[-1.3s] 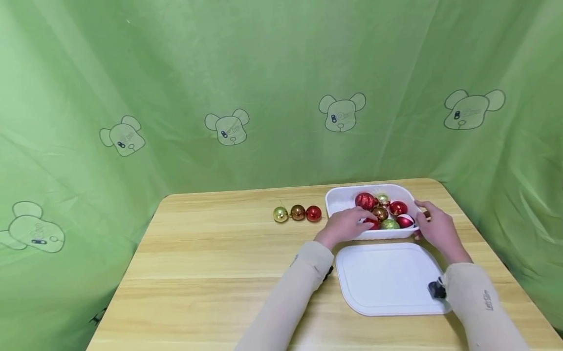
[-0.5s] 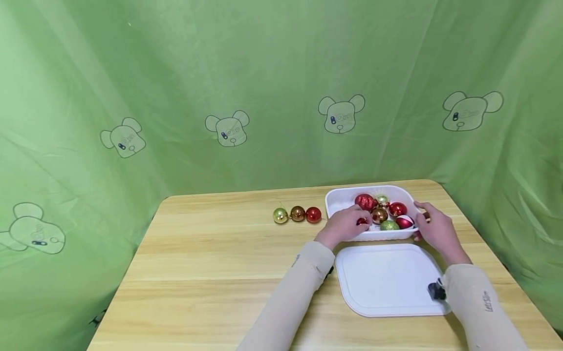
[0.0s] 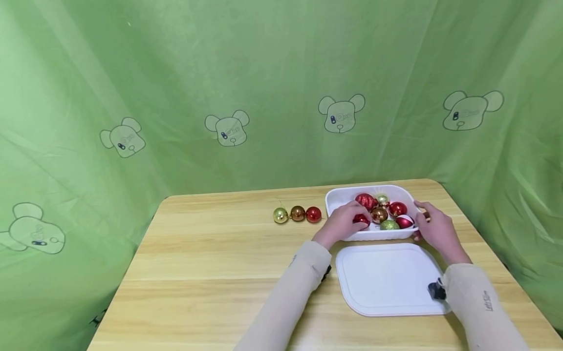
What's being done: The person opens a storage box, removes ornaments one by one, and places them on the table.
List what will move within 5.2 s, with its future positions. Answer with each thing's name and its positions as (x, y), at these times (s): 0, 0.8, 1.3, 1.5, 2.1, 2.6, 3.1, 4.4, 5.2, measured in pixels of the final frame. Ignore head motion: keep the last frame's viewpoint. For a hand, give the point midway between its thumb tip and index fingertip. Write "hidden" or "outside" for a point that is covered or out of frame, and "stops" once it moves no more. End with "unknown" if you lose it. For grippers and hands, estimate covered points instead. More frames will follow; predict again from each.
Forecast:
shiny red ball ornament: (361, 221) (348, 210) (326, 206) (317, 205) (287, 202) (269, 205) (260, 212) (264, 216) (267, 217)
left hand: (381, 221) (366, 210) (344, 207) (335, 205) (305, 202) (288, 204) (278, 209) (283, 213) (284, 204)

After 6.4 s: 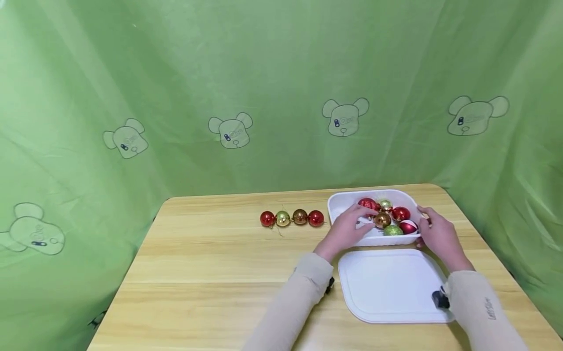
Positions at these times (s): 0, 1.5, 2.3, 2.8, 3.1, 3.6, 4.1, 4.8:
green glitter ball ornament: (392, 231) hidden (382, 228) (383, 225) (381, 222) (362, 214) (334, 209) (295, 209)
left hand: (387, 218) (410, 229) (402, 229) (404, 223) (402, 220) (382, 215) (352, 209) (313, 207)

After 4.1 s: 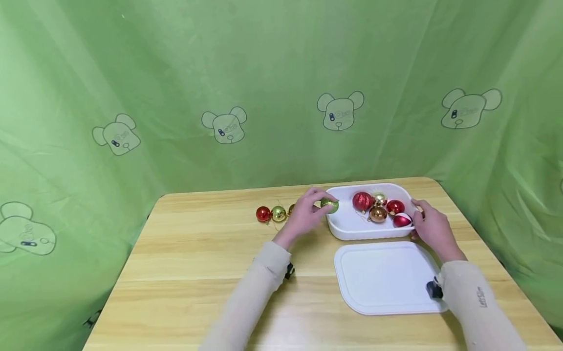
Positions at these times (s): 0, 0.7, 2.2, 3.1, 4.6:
green glitter ball ornament: (330, 204) (291, 204) (246, 208) (245, 215) (247, 214)
left hand: (348, 204) (309, 202) (264, 205) (262, 211) (262, 201)

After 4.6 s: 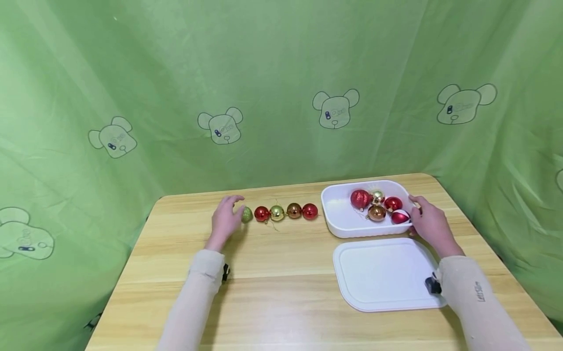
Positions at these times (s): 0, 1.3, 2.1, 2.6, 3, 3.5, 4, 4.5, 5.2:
shiny bronze ball ornament: (376, 213) (376, 213) (374, 216) (370, 217) (372, 219) (372, 215) (372, 209) (361, 206) (340, 205)
left hand: (260, 201) (394, 210) (394, 214) (391, 218) (391, 217) (391, 210) (388, 204) (376, 201) (355, 201)

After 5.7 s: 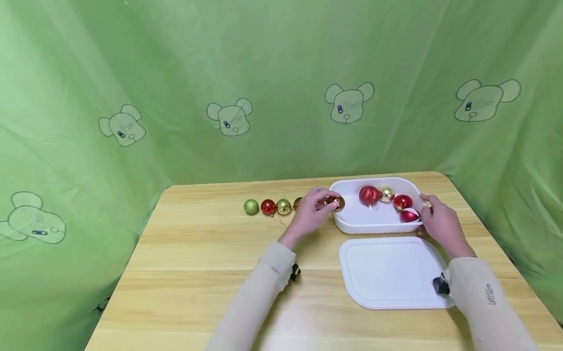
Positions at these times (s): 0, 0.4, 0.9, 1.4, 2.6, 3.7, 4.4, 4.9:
shiny bronze ball ornament: (336, 203) (324, 206) (322, 213) (322, 219) (319, 224) hidden (320, 220) (320, 220)
left hand: (351, 200) (340, 203) (337, 208) (339, 217) (339, 222) (360, 204) (384, 198) (388, 196)

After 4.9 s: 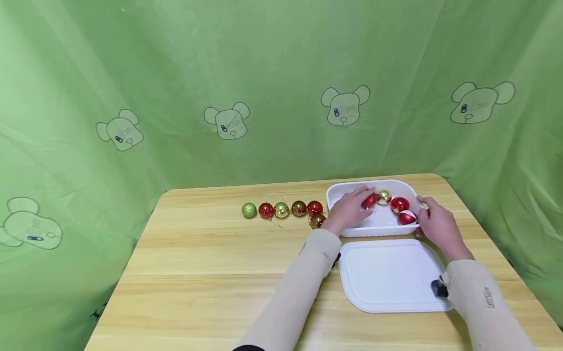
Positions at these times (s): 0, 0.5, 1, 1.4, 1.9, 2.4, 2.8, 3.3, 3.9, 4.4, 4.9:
large red patterned ball ornament: (369, 200) (371, 209) (371, 206) (370, 199) (368, 194) (351, 199) (338, 201) (321, 205) (304, 213) (297, 219) (297, 220)
left hand: (386, 198) (386, 205) (387, 204) (385, 197) (382, 192) (364, 196) (350, 199) (334, 203) (317, 210) (310, 215) (311, 217)

